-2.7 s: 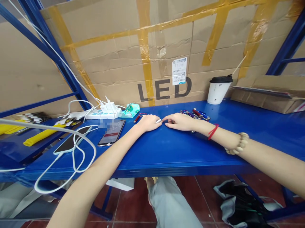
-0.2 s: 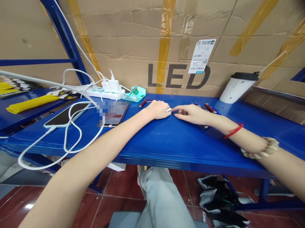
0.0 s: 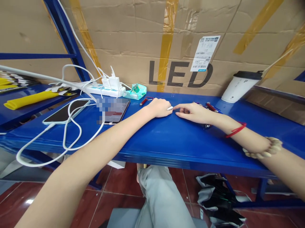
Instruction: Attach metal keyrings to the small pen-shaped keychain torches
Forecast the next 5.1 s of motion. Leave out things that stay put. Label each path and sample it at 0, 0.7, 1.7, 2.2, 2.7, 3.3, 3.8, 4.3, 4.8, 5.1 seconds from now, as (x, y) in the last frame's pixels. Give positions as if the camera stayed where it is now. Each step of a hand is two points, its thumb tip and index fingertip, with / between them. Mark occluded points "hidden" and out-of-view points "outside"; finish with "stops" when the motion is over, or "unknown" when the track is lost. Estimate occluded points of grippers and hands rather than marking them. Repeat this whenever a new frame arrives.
left hand: (172, 110)/(167, 111) (172, 110)/(168, 111) (172, 110)/(168, 110) (172, 111)/(170, 110) (172, 111)/(173, 109) (174, 110)/(170, 114) (174, 109)/(166, 114) stops

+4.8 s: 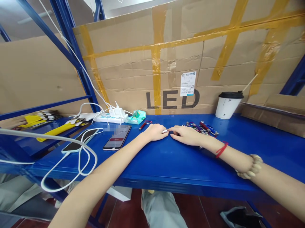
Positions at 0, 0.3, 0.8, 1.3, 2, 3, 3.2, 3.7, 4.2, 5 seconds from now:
small silver torch end cap: hidden hidden hidden (179, 136) (179, 136) (176, 135) (174, 135) (165, 130) (164, 133) hidden
right hand: (171, 134)/(166, 131) (171, 134)/(166, 131) (172, 133)/(167, 130) (190, 111)/(184, 113) (195, 108)/(191, 109) (176, 137)/(177, 136) (174, 136)/(176, 135) (166, 130)/(166, 131) (164, 133)/(167, 133) (182, 125)/(183, 125)

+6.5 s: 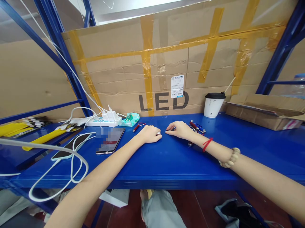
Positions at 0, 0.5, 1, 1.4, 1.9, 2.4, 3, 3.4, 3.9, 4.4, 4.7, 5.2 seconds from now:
metal keyring with clasp: (171, 129) (171, 130) (168, 130) (168, 130) (168, 130) (168, 130) (169, 131) (169, 132) (168, 132) (168, 133) stops

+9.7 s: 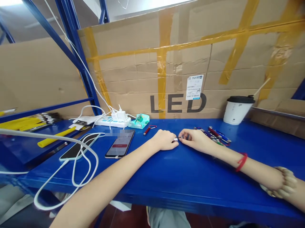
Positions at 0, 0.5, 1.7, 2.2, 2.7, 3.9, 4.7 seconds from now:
right hand: (181, 139)/(179, 139) (179, 135)/(179, 135) (177, 139)/(175, 139) (179, 141)/(175, 141) (180, 141)/(175, 140) (179, 143)/(176, 143) (182, 144)/(182, 146)

